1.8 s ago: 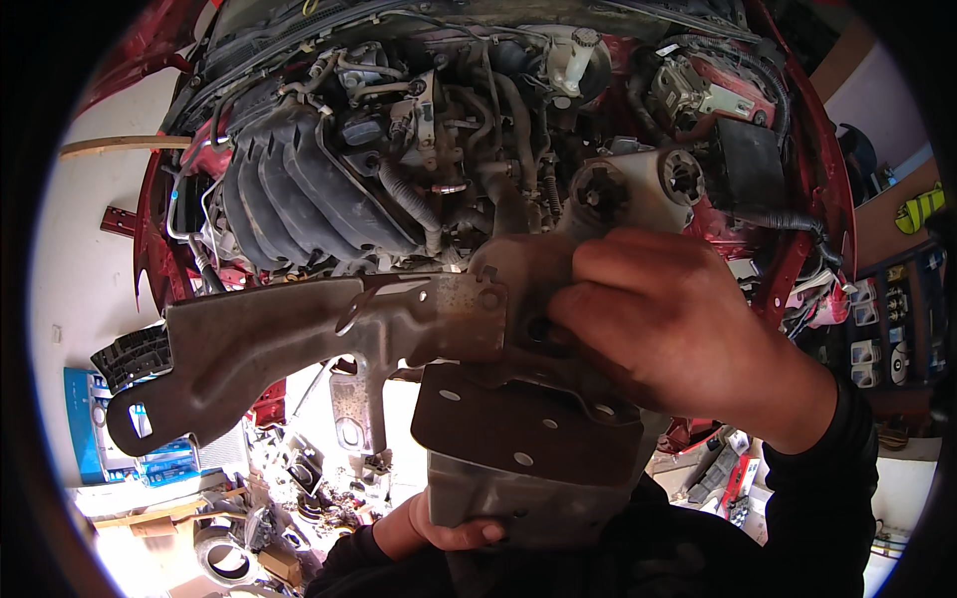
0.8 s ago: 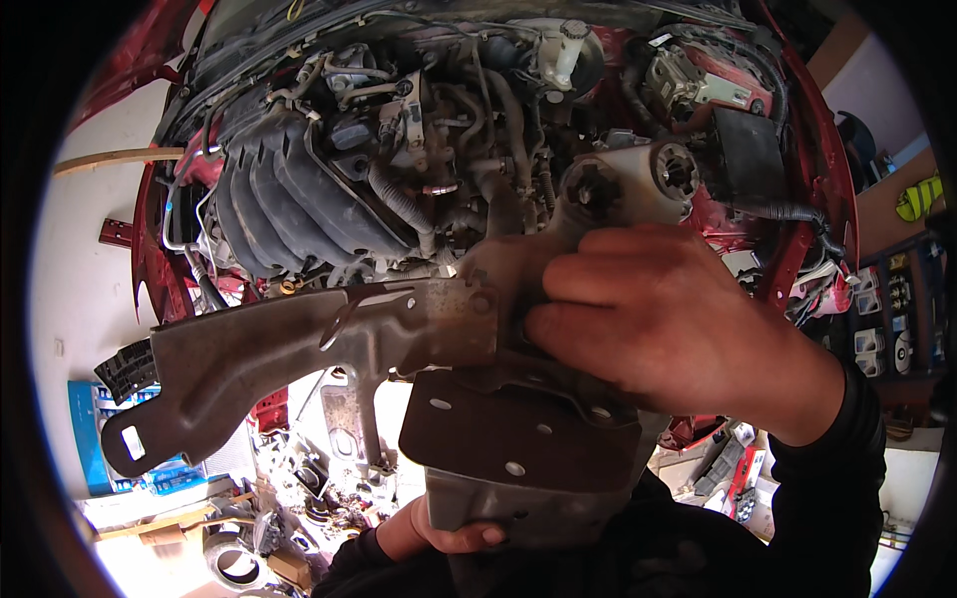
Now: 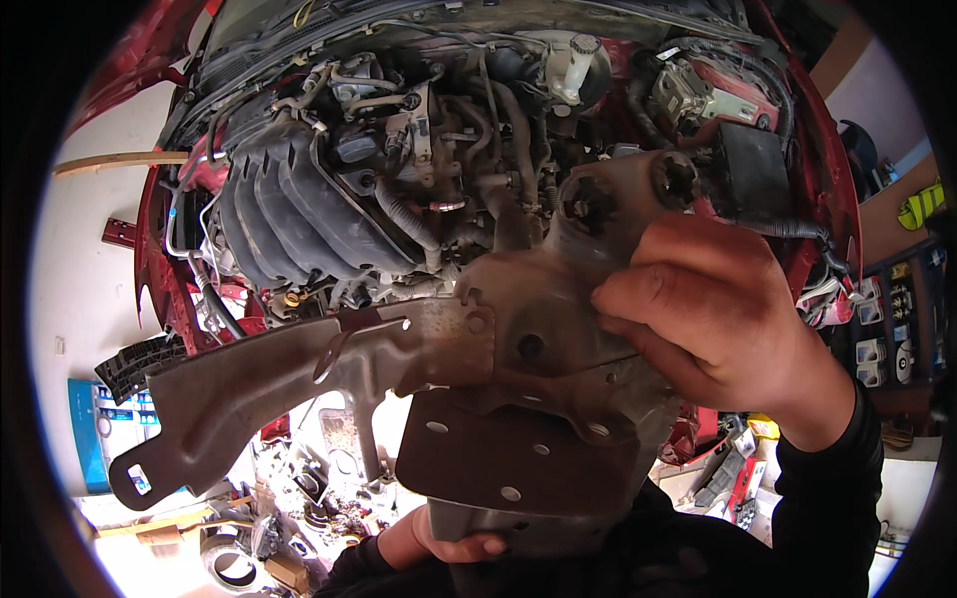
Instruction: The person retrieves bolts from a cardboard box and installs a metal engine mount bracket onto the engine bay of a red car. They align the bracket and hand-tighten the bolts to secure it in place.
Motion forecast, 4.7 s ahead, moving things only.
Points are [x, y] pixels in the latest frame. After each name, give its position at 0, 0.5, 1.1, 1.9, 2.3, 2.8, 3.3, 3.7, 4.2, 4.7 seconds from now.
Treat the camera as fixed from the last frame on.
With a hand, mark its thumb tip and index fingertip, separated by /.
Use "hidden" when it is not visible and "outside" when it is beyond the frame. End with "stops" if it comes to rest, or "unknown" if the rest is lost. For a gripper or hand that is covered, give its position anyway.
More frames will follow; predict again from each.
black plastic clip: [538, 346] [538, 347] hidden hidden [534, 335] [539, 334] [531, 341] [527, 344] [579, 315] [667, 262]
right hand: [633, 324]/[622, 305] [607, 364]/[587, 336] [587, 372]/[569, 345] [581, 366]/[550, 337] [580, 343]/[563, 318] [593, 353]/[583, 331] [587, 349]/[578, 328] [594, 335]/[584, 317] [579, 345]/[576, 327] [684, 284]/[680, 254]

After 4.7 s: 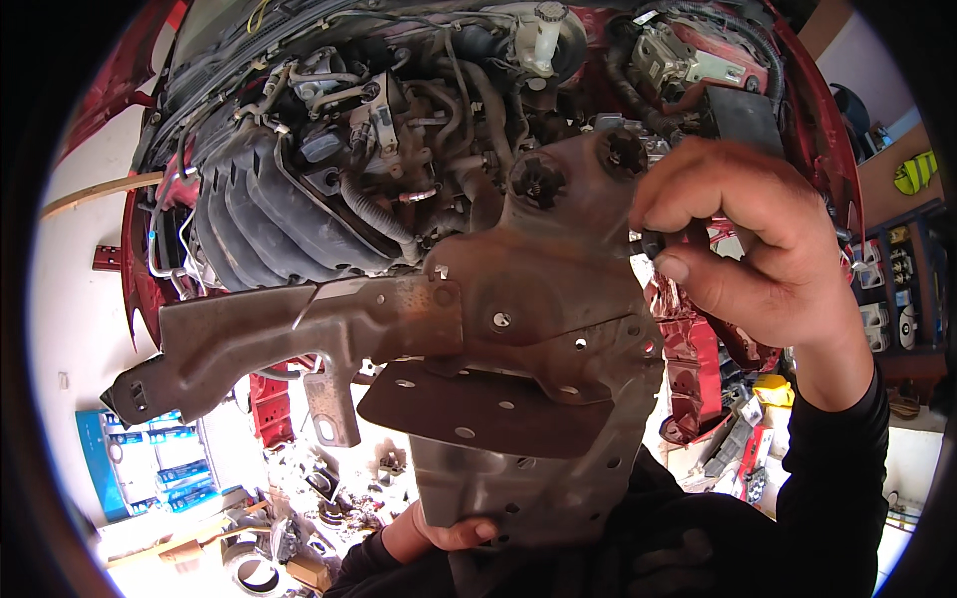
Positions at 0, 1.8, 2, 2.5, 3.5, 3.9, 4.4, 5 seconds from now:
metal mount bracket: [467, 359] [513, 346] [511, 345] [512, 335] [582, 219] [604, 161] [613, 146] [611, 150]
black plastic clip: [652, 244] hidden hidden hidden [734, 181] [752, 191] stops
left hand: [483, 543]/[517, 473] [480, 488]/[481, 449] [481, 488]/[481, 440] [478, 476]/[501, 467] [559, 323]/[564, 293] [584, 220]/[589, 204] [603, 187]/[610, 195] [592, 226]/[592, 253]
right hand: [674, 267]/[665, 235] [630, 221]/[640, 216] [632, 199]/[644, 199] [632, 230]/[646, 217] [738, 192]/[740, 176] [753, 199]/[761, 186] stops

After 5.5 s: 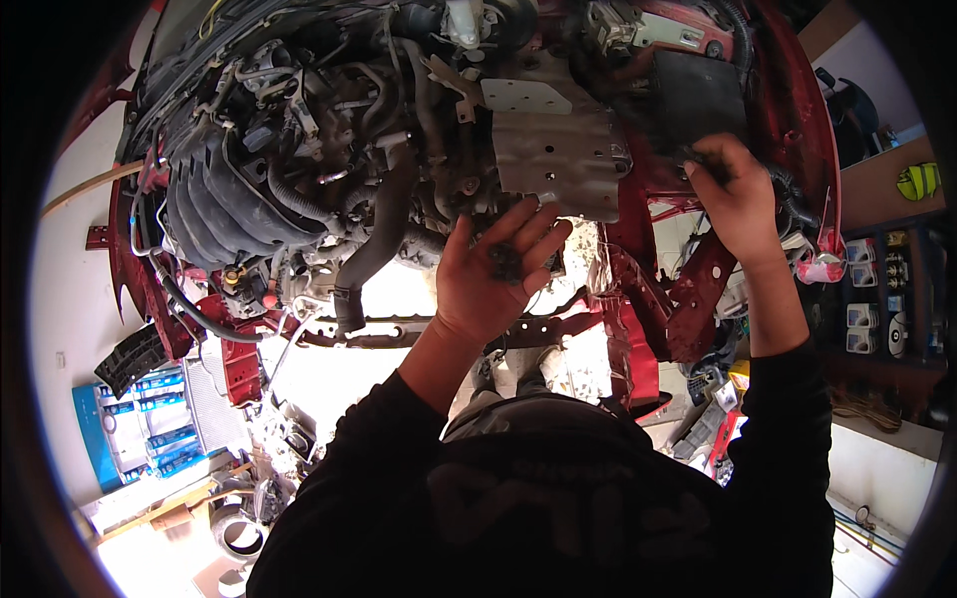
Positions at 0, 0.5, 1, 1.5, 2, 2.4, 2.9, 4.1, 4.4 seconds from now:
black plastic clip: [691, 155] [709, 200] hidden hidden hidden hidden hidden hidden hidden
handful of bolts: [505, 263] [499, 313] [465, 323] [442, 339] [447, 345] [454, 347] hidden hidden hidden
left hand: [459, 215]/[533, 200] [434, 246]/[533, 221] [419, 254]/[511, 247] [424, 298]/[497, 290] [417, 277]/[503, 284] [435, 283]/[512, 290] [473, 304]/[513, 322] [517, 425]/[540, 413] [559, 429]/[566, 446]
right hand: [692, 164]/[699, 152] [713, 214]/[709, 196] [472, 364]/[484, 338] [474, 362]/[482, 343] [464, 366]/[475, 339] [464, 379]/[476, 356] [467, 387]/[481, 377] [482, 449]/[484, 424] [514, 491]/[518, 471]

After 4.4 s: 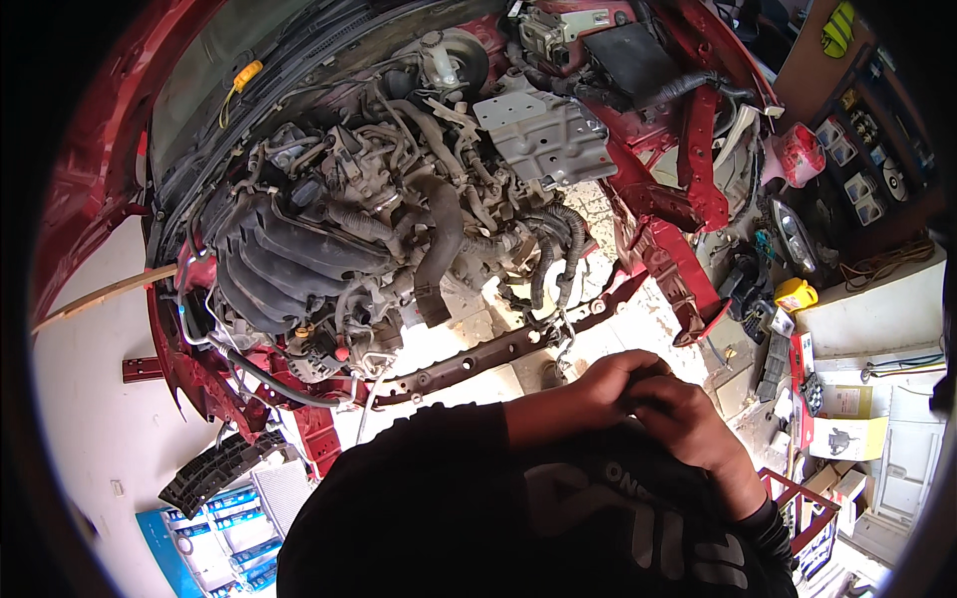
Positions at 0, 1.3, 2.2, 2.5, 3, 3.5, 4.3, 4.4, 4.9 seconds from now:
black plastic clip: hidden [735, 523] [726, 544] [723, 558] [731, 565] [745, 596] outside outside outside
handful of bolts: hidden hidden [729, 501] [728, 500] [739, 487] [749, 528] [801, 558] [804, 566] [772, 583]
left hand: [651, 356]/[664, 369] [733, 482]/[726, 491] [742, 503]/[736, 508] [740, 504]/[735, 509] [754, 483]/[750, 491] [761, 524]/[756, 531] [831, 535]/[806, 566] [834, 543]/[808, 573] [781, 582]/[774, 587]
right hand: [638, 417]/[633, 397] [731, 528]/[730, 523] [724, 549]/[725, 541] [721, 564]/[722, 557] [732, 567]/[732, 564] outside/[753, 587] outside/[762, 596] outside outside

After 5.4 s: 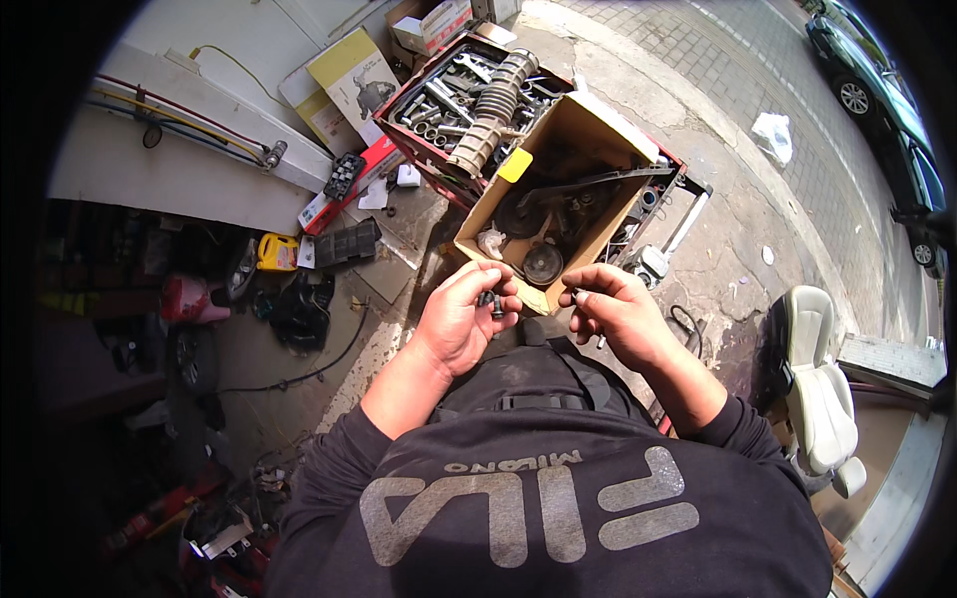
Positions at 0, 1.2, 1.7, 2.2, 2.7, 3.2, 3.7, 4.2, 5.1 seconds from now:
handful of bolts: [490, 303] [424, 360] [424, 367] [435, 351] [448, 332] [442, 339] [426, 342] [420, 345] [405, 360]
long dark strip: [601, 179] [601, 179] [601, 179] [563, 187] [555, 191] [519, 208] stops
left hand: [490, 272]/[502, 271] [418, 337]/[428, 332] [421, 337]/[434, 334] [465, 319]/[473, 324] [373, 305]/[455, 276] [370, 316]/[446, 285] [350, 327]/[425, 285] [348, 331]/[418, 289] [428, 374]/[395, 311]
right hand: [579, 298]/[564, 281] [610, 213]/[616, 232] [622, 209]/[633, 224] [598, 184]/[596, 183] [616, 180]/[611, 178] [579, 240]/[581, 241] [566, 233]/[566, 235] [567, 231]/[567, 233] [528, 240]/[526, 225]

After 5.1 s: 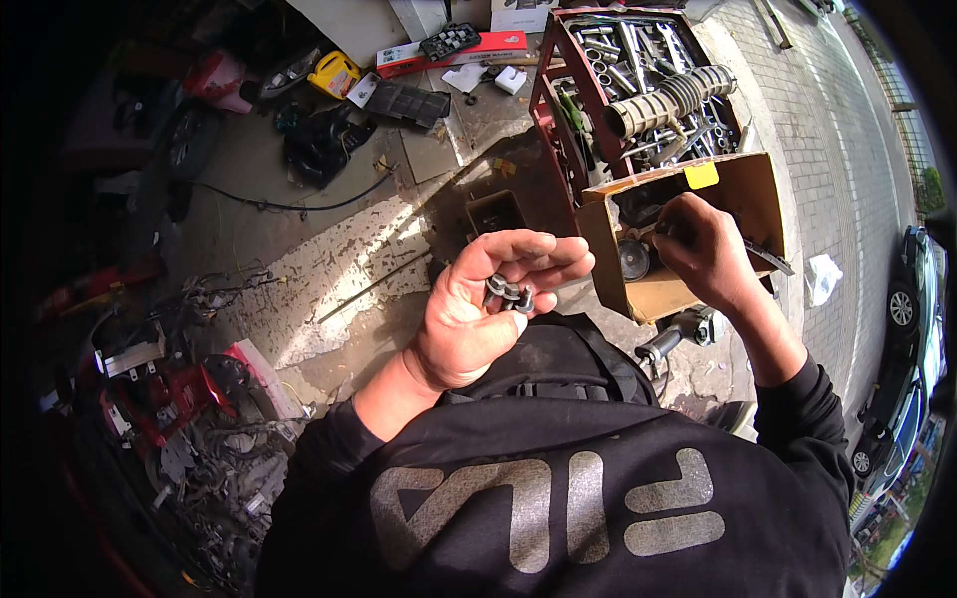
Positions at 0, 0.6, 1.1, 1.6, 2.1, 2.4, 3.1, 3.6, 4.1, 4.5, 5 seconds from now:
handful of bolts: [508, 293] [520, 284] [523, 296] [512, 291] [522, 280] [535, 275] [542, 273] [530, 276] [528, 280] [553, 267] [557, 264]
single steel bolt: [662, 229] [561, 306] [550, 293] [540, 296] [543, 287] [554, 283] [560, 281] [549, 282] [543, 289] [564, 275] [569, 272]
long dark strip: [748, 248] [748, 248] [748, 248] [748, 248] [716, 230] [738, 243] [746, 232] stops
small whitish plastic piece: [611, 213] [611, 213] [611, 213] [611, 213] [611, 213] [611, 213] [611, 213] [606, 228] [653, 255] [653, 255] hidden
left hand: [516, 319]/[544, 236] [530, 316]/[546, 212] [483, 254]/[558, 222] [428, 221]/[540, 214] [468, 214]/[549, 223] [487, 211]/[558, 220] [505, 211]/[565, 225] [490, 217]/[550, 226] [512, 226]/[552, 239] [551, 221]/[577, 233] [558, 220]/[581, 233]
right hand: [663, 242]/[670, 228] [558, 329]/[564, 298] [549, 331]/[568, 303] [564, 329]/[577, 308] [728, 239]/[723, 226] [752, 258]/[748, 253] [698, 236]/[699, 232] [625, 242]/[599, 224] [636, 208]/[631, 197] [628, 204]/[642, 190] [672, 256]/[658, 243]

